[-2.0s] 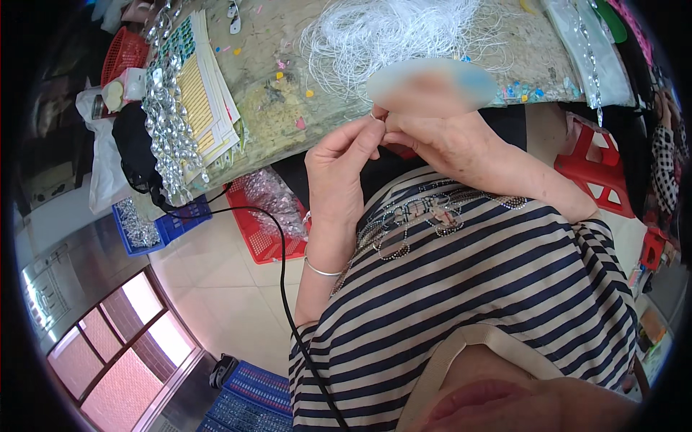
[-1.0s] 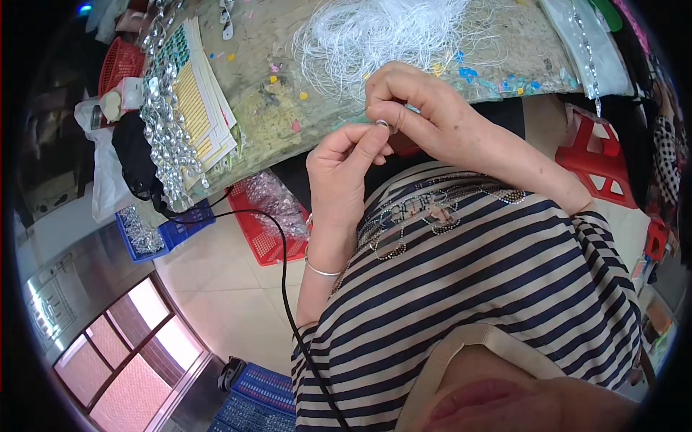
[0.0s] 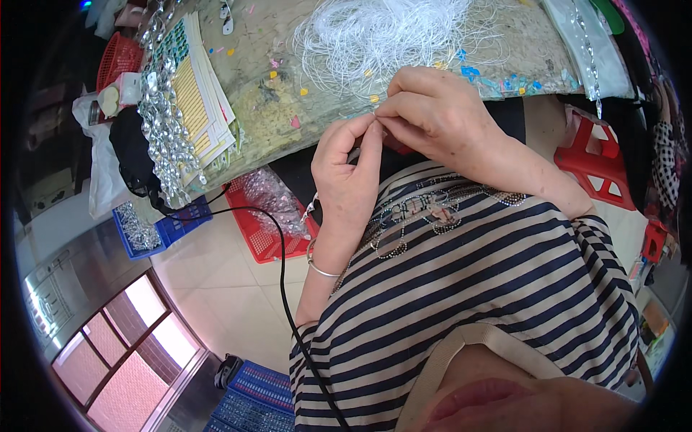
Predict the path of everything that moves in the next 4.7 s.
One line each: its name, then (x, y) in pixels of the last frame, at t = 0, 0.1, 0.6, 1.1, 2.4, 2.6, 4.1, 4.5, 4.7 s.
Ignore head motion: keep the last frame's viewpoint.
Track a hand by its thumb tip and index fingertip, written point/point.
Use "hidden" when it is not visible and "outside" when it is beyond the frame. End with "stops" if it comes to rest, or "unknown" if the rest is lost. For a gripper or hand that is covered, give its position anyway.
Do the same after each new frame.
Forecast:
silver spiral ornament: (311, 205) (312, 203) (308, 209) (308, 214) (207, 120) (159, 129) hidden hidden hidden
silver spiral ornament: hidden hidden hidden hidden hidden hidden (273, 94) (229, 75) (320, 111)
left hand: (373, 128)/(374, 116) (375, 126)/(375, 116) (370, 121)/(375, 115) (377, 122)/(378, 114) (230, 156)/(236, 151) (179, 153)/(176, 150) (226, 77)/(224, 46) (229, 104)/(236, 80) (320, 118)/(327, 111)
right hand: (391, 120)/(389, 110) (389, 121)/(389, 112) (388, 112)/(390, 106) (389, 101)/(389, 109) (443, 27)/(425, 18) (428, 58)/(413, 53) (387, 170)/(392, 172) (385, 57)/(377, 51) (382, 16)/(377, 7)

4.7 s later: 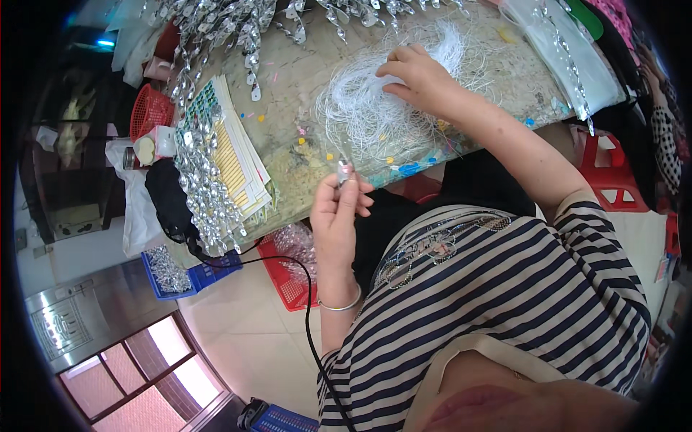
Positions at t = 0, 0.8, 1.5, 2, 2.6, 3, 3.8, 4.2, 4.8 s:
silver spiral ornament: (344, 176) (367, 170) (337, 189) (346, 186) (364, 160) (364, 162) (367, 165) (372, 169) (375, 175)
thin white string: hidden (400, 161) (389, 161) (383, 157) (384, 145) (380, 147) (379, 151) stops
left hand: (345, 182)/(350, 176) (396, 172)/(389, 152) (366, 175)/(368, 174) (373, 174)/(375, 172) (368, 177)/(376, 164) (378, 184)/(360, 152) (381, 190)/(362, 158) (384, 191)/(362, 154) (388, 196)/(368, 155)
right hand: (387, 83)/(382, 74) (404, 147)/(404, 145) (416, 127)/(405, 109) (404, 134)/(401, 138) (399, 148)/(397, 149) (394, 153)/(396, 148) (395, 153)/(397, 149) (389, 158)/(390, 152) (390, 160)/(391, 155)

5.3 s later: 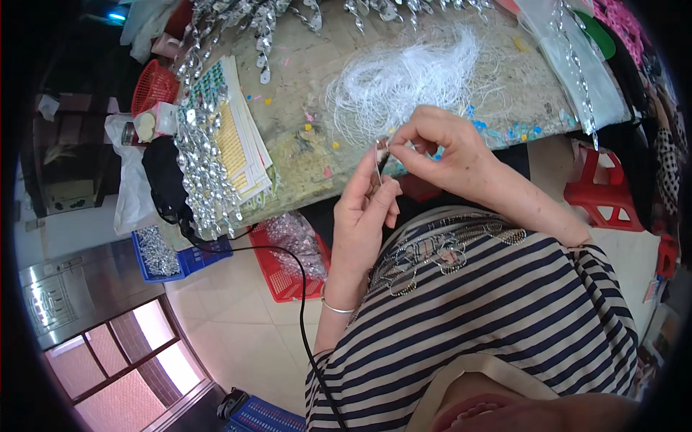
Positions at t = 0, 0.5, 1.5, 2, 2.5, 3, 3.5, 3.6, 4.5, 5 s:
silver spiral ornament: (381, 162) (374, 158) (370, 160) (376, 161) (386, 167) (395, 173) (393, 185) (402, 194) hidden hidden
thin white string: (387, 145) (388, 141) (391, 149) (388, 150) (393, 156) (393, 153) (397, 155) stops
left hand: (391, 183)/(376, 145) (386, 180)/(369, 143) (381, 181)/(371, 151) (387, 184)/(378, 154) (398, 191)/(382, 152) (399, 199)/(389, 160) (405, 187)/(405, 166) (402, 187)/(404, 176) (393, 178)/(398, 171) (390, 169)/(396, 161)
right hand: (399, 148)/(401, 144) (398, 147)/(399, 141) (405, 153)/(408, 149) (400, 155)/(404, 151) (401, 167)/(399, 138) (404, 148)/(399, 148) (400, 165)/(399, 168) (402, 171)/(400, 171) (419, 145)/(419, 143) (414, 143)/(414, 143)

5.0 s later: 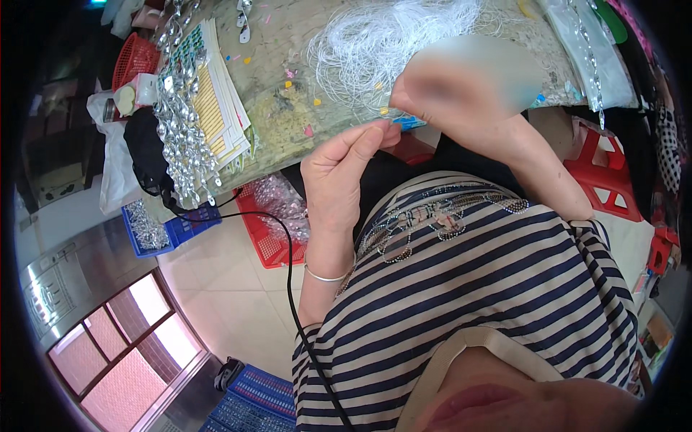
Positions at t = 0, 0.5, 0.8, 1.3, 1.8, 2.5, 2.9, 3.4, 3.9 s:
silver spiral ornament: hidden (309, 216) (311, 224) (315, 241) (321, 250) (335, 222) (329, 243) (332, 261) (329, 270)
thin white string: (388, 114) (407, 131) (402, 140) (401, 167) (413, 161) (425, 147) (414, 154) (421, 165) (407, 140)
left hand: (375, 131)/(383, 122) (389, 146)/(401, 138) (395, 153)/(406, 145) (404, 176)/(415, 171) (402, 180)/(412, 167) (424, 160)/(431, 152) (418, 166)/(425, 158) (423, 173)/(428, 168) (405, 151)/(408, 143)
right hand: (403, 102)/(403, 103) (419, 119)/(422, 118) (412, 140)/(414, 140) (422, 167)/(425, 164) (455, 147)/(436, 145) (437, 140)/(429, 142) (422, 143)/(416, 145) (419, 155)/(413, 155) (420, 135)/(414, 139)

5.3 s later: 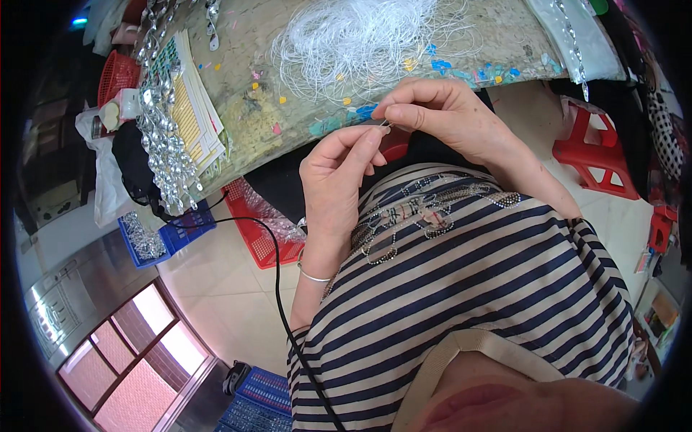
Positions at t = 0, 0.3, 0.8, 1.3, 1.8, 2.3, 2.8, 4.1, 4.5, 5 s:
silver spiral ornament: (302, 222) (300, 223) (299, 225) (299, 226) (292, 232) (296, 231) (295, 235) (299, 230) (301, 226) (302, 224)
thin white string: (385, 123) (380, 126) (376, 125) (380, 132) (382, 121) (380, 123) (361, 132) (358, 125) (361, 128) (364, 126)
left hand: (372, 136)/(378, 127) (370, 135)/(376, 127) (364, 138)/(371, 130) (371, 141)/(379, 133) (358, 140)/(359, 130) (355, 138)/(354, 127) (350, 138)/(353, 126) (360, 139)/(361, 133) (364, 142)/(363, 133) (364, 138)/(366, 128)
right hand: (391, 112)/(380, 117) (387, 115)/(380, 121) (391, 127)/(373, 117) (393, 123)/(392, 122) (407, 97)/(412, 106) (405, 105)/(405, 127) (376, 150)/(371, 143) (380, 127)/(372, 118) (382, 132)/(374, 123) (378, 129)/(377, 123)

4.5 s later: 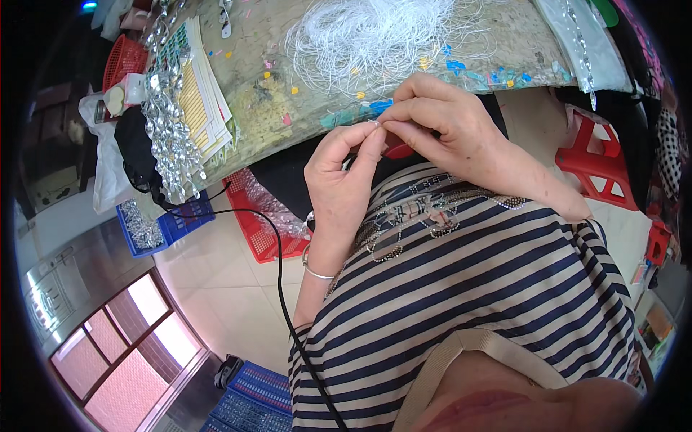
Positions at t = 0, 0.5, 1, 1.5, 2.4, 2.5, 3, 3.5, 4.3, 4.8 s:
silver spiral ornament: (309, 218) (310, 216) (310, 217) (311, 214) (306, 222) (307, 223) (305, 218) (297, 225) (187, 157) (163, 117)
thin white string: (376, 122) (378, 121) (375, 120) (383, 121) (377, 123) (378, 125) (385, 125) (424, 122) hidden hidden
left hand: (378, 136)/(377, 128) (378, 133)/(380, 123) (378, 133)/(376, 123) (379, 135)/(377, 126) (374, 137)/(376, 130) (375, 139)/(378, 134) (379, 136)/(380, 128) (389, 174)/(396, 171) (213, 169)/(216, 165) (165, 143)/(148, 140)
right hand: (398, 127)/(391, 118) (393, 124)/(393, 118) (392, 123)/(394, 117) (397, 121)/(400, 116) (391, 116)/(379, 118) (387, 122)/(380, 122) (387, 109)/(381, 118) (473, 34)/(472, 44) (419, 45)/(404, 43) (431, 51)/(416, 46)

